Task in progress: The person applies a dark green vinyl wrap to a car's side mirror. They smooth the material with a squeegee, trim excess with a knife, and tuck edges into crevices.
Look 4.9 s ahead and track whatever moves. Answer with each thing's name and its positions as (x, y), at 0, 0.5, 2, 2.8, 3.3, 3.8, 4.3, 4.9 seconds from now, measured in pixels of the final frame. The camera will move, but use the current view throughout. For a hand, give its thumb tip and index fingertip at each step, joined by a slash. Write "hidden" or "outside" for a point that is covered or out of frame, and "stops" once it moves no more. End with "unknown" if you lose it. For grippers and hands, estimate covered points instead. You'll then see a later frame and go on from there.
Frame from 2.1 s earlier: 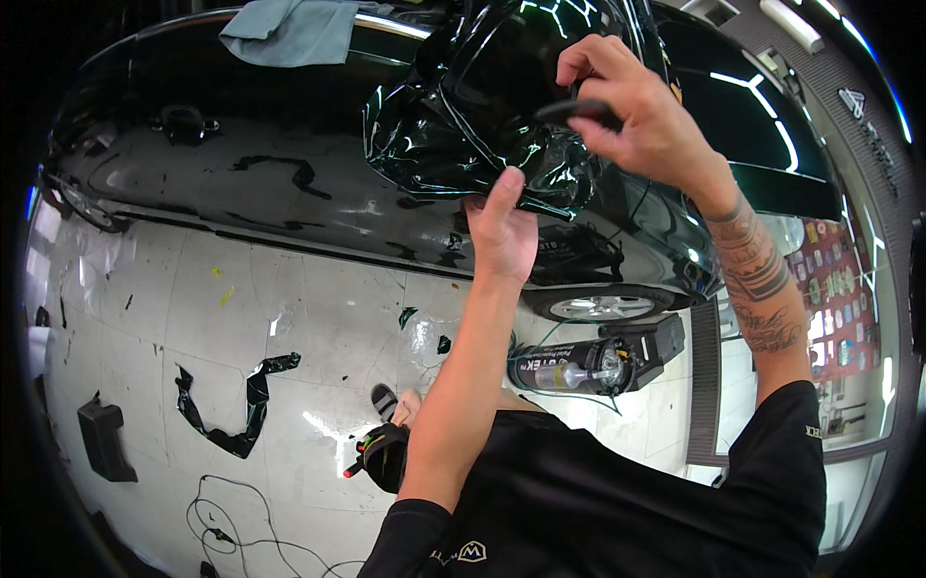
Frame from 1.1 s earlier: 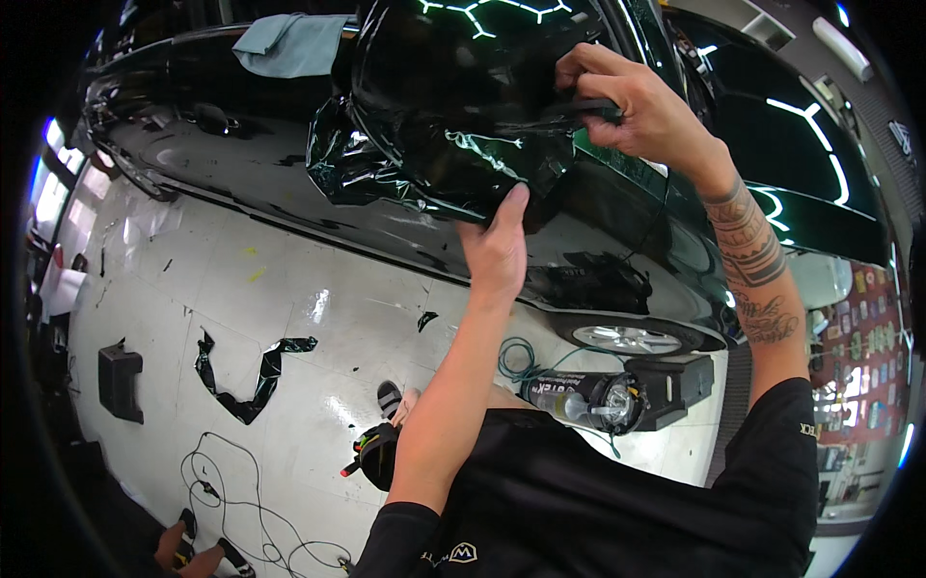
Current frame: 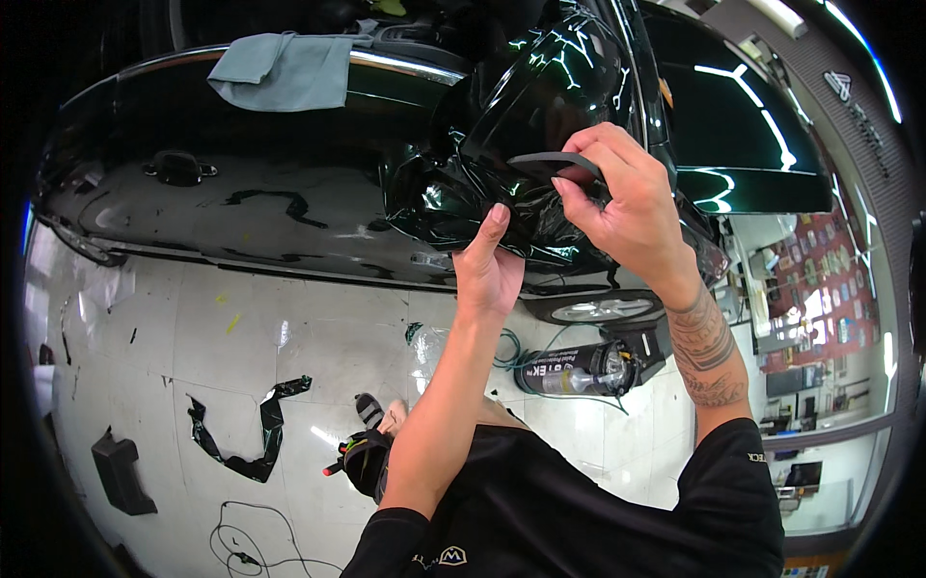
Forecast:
black squeegee: (556, 163) (518, 184) hidden hidden hidden hidden hidden hidden
silver utility knife: hidden hidden (575, 256) (581, 266) (587, 259) (593, 186) (592, 159) (603, 160)
dark green vinyl wrap sheet: (492, 166) (487, 163) (557, 123) (557, 123) (557, 123) (542, 119) (540, 120) (592, 129)
left hand: (504, 208)/(488, 176) (461, 223)/(494, 193) (559, 165)/(587, 148) (574, 136)/(586, 116) (578, 131)/(593, 109) (575, 107)/(580, 79) (574, 105)/(580, 77) (581, 51)/(596, 35)
right hand: (567, 181)/(568, 155) (544, 202)/(554, 193) (579, 273)/(570, 271) (586, 283)/(579, 284) (592, 281)/(584, 275) (596, 219)/(584, 202) (596, 183)/(579, 163) (601, 183)/(590, 164)

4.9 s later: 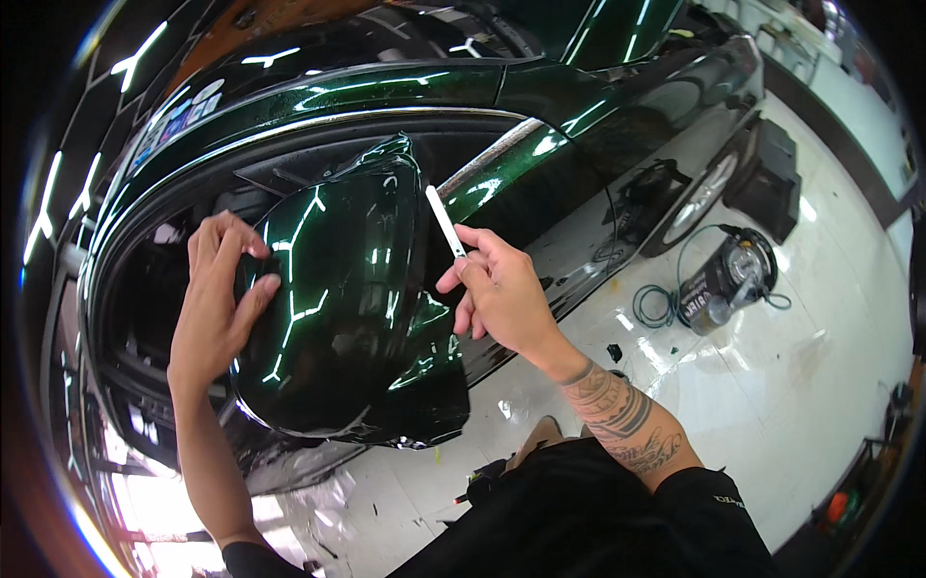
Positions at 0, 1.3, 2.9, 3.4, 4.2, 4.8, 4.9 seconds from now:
silver utility knife: (447, 228) (440, 239) (462, 242) (475, 229) (441, 186) stops
dark green vinyl wrap sheet: (347, 311) (347, 311) (348, 288) (352, 283) (354, 281) (351, 274) (352, 274)
left hand: (271, 287)/(257, 256) (333, 246)/(364, 215) (372, 194)/(401, 205) (378, 199)/(405, 206) (366, 193)/(384, 193) (358, 179)/(377, 180) (357, 178)/(377, 178)
right hand: (461, 264)/(448, 238) (445, 272)/(436, 243) (482, 281)/(473, 270) (485, 271)/(483, 266) (442, 218)/(440, 220) (409, 219)/(419, 223) (410, 219)/(419, 223)

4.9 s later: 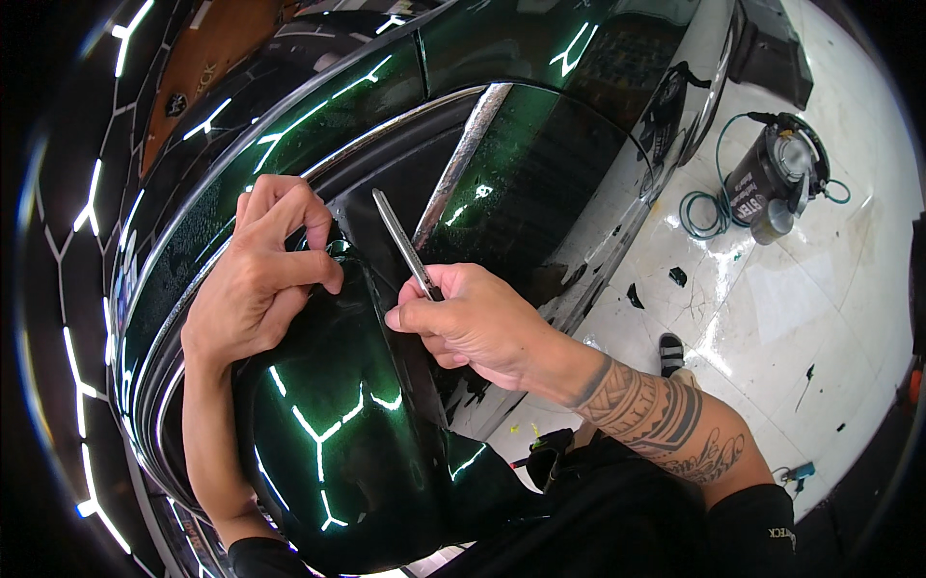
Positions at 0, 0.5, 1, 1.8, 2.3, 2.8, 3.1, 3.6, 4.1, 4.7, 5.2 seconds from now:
silver utility knife: (407, 247) (405, 237) (442, 288) (440, 309) (426, 327) (419, 333) (455, 307) (457, 308) (610, 361) (556, 451) (565, 379)
dark green vinyl wrap sheet: (354, 419) (355, 421) (353, 423) (357, 421) (358, 422) (356, 420) (359, 422) (396, 433) stops
left hand: (298, 299)/(320, 286) (295, 292)/(322, 277) (293, 272)/(321, 259) (307, 284)/(346, 272) (307, 284)/(354, 272) (308, 283)/(354, 272) (312, 281)/(356, 270) (320, 356)/(309, 337) (356, 544)/(337, 544) (503, 547)/(493, 542) (620, 378)/(598, 357)
right hand: (388, 316)/(403, 310) (384, 300)/(401, 292) (479, 325)/(465, 295) (487, 347)/(485, 349) (461, 368)/(470, 373) (449, 374)/(463, 381) (499, 355)/(502, 353) (470, 365)/(483, 356) (652, 401)/(613, 352) (613, 471)/(569, 441) (641, 369)/(559, 318)

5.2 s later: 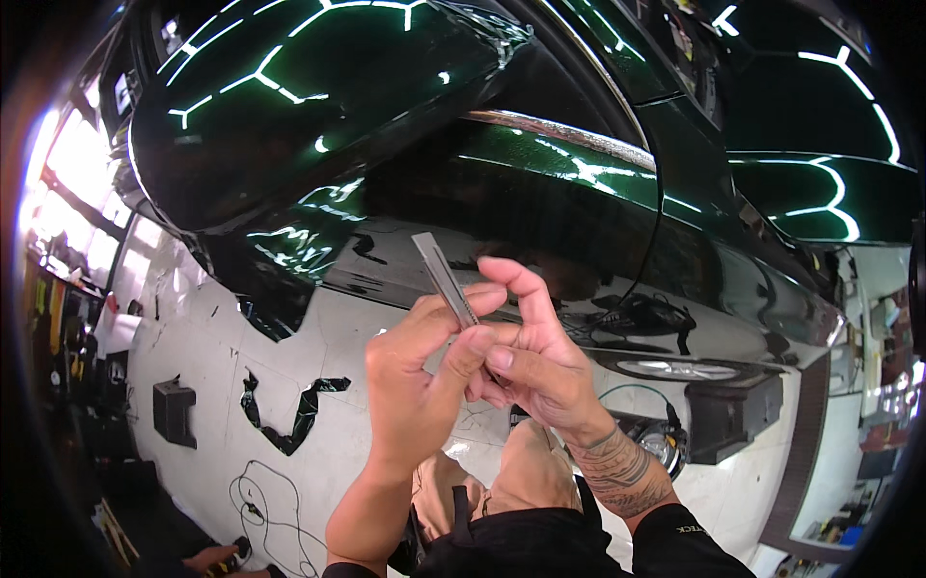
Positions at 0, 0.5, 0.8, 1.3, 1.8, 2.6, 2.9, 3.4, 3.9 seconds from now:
silver utility knife: (449, 286) (398, 91) (371, 62) (529, 135) (564, 69) (539, 102) (518, 113) (703, 164) hidden
dark green vinyl wrap sheet: (297, 130) (367, 90) (370, 78) (357, 53) (350, 62) (343, 88) stops
left hand: (484, 334)/(486, 307) (363, 149)/(359, 109) (341, 124)/(334, 102) (500, 118)/(508, 95) (438, 91)/(473, 71) (436, 74)/(440, 4) (438, 90)/(428, 16) (446, 420)/(433, 420) (369, 431)/(383, 420)
right hand: (496, 351)/(489, 263) (539, 103)/(521, 65) (525, 105)/(496, 65) (567, 163)/(522, 161) (583, 95)/(566, 108) (566, 135)/(547, 133) (540, 147)/(525, 137) (707, 166)/(696, 140) (879, 225)/(871, 189)

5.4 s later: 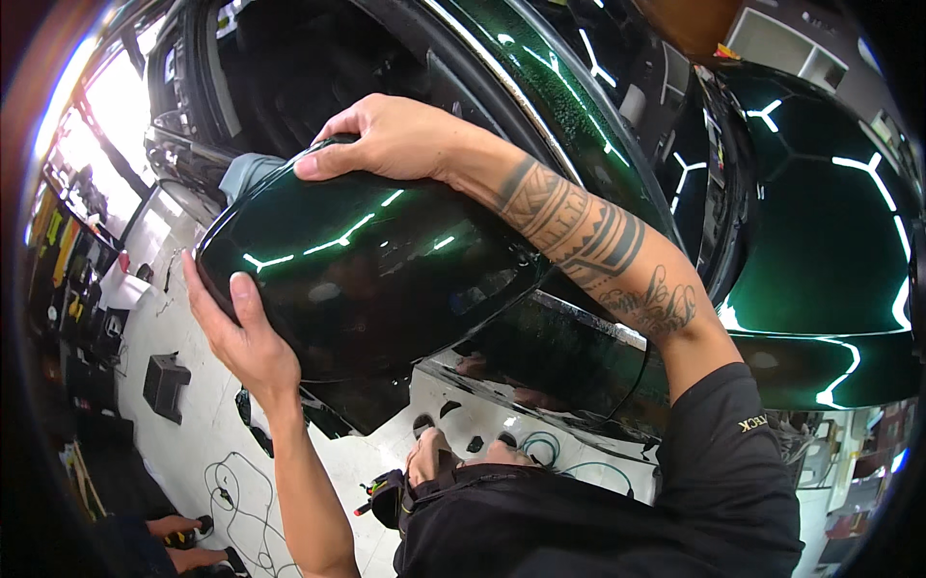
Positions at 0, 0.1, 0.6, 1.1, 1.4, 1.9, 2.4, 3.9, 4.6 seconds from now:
dark green vinyl wrap sheet: (369, 275) (369, 275) (373, 263) (368, 261) (351, 268) (360, 266) (373, 207) (340, 217) (361, 203)
car side mirror: (365, 267) (365, 268) (371, 255) (364, 254) (346, 256) (358, 259) (370, 202) (368, 226) (368, 226)
left hand: (233, 274)/(188, 250) (234, 268)/(191, 244) (232, 267)/(189, 246) (228, 266)/(187, 245) (220, 271)/(177, 252) (252, 287)/(186, 263) (256, 204)/(200, 136) (419, 507)/(413, 502) (395, 490)/(400, 479)
right hand: (294, 175)/(317, 169) (292, 181)/(319, 168) (556, 233)/(573, 221) (545, 238)/(561, 248) (503, 195)/(539, 181) (298, 159)/(307, 171) (351, 103)/(368, 108) (519, 274)/(511, 289) (542, 352)/(527, 343)

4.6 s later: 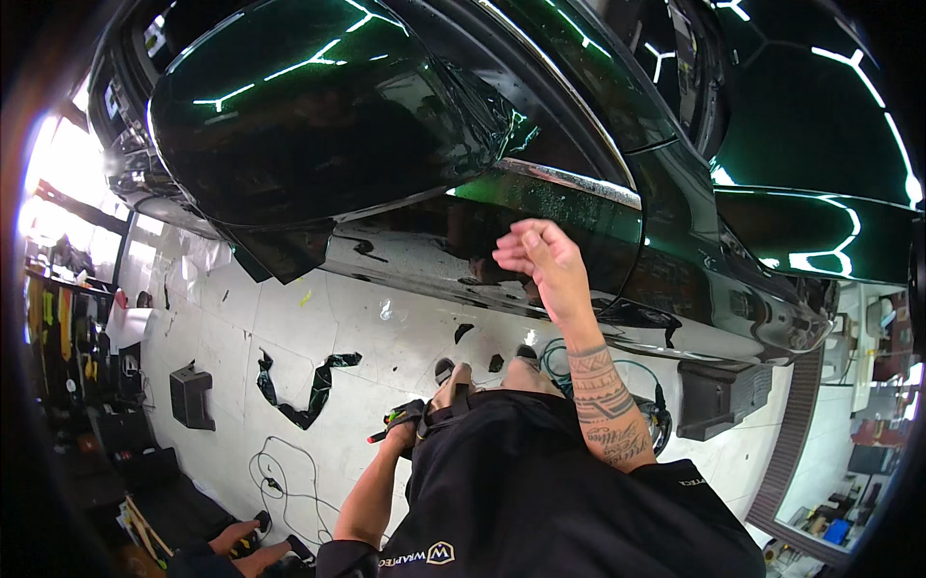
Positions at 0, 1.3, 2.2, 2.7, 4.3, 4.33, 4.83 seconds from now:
black squeegee: hidden (498, 252) (504, 200) (452, 192) (528, 184) (522, 186) (493, 170)
dark green vinyl wrap sheet: (318, 130) (308, 166) (290, 157) (295, 158) (275, 181) stops
left hand: (425, 430)/(427, 417) (489, 145)/(504, 132) (500, 142)/(500, 134) (519, 136)/(509, 110) (454, 142)/(457, 108) (454, 142)/(458, 109) (464, 131)/(468, 111)
right hand: (529, 231)/(513, 228) (486, 265)/(518, 239) (484, 202)/(500, 207) (459, 222)/(468, 169) (504, 185)/(511, 145) (494, 181)/(506, 145) (468, 155)/(477, 160)

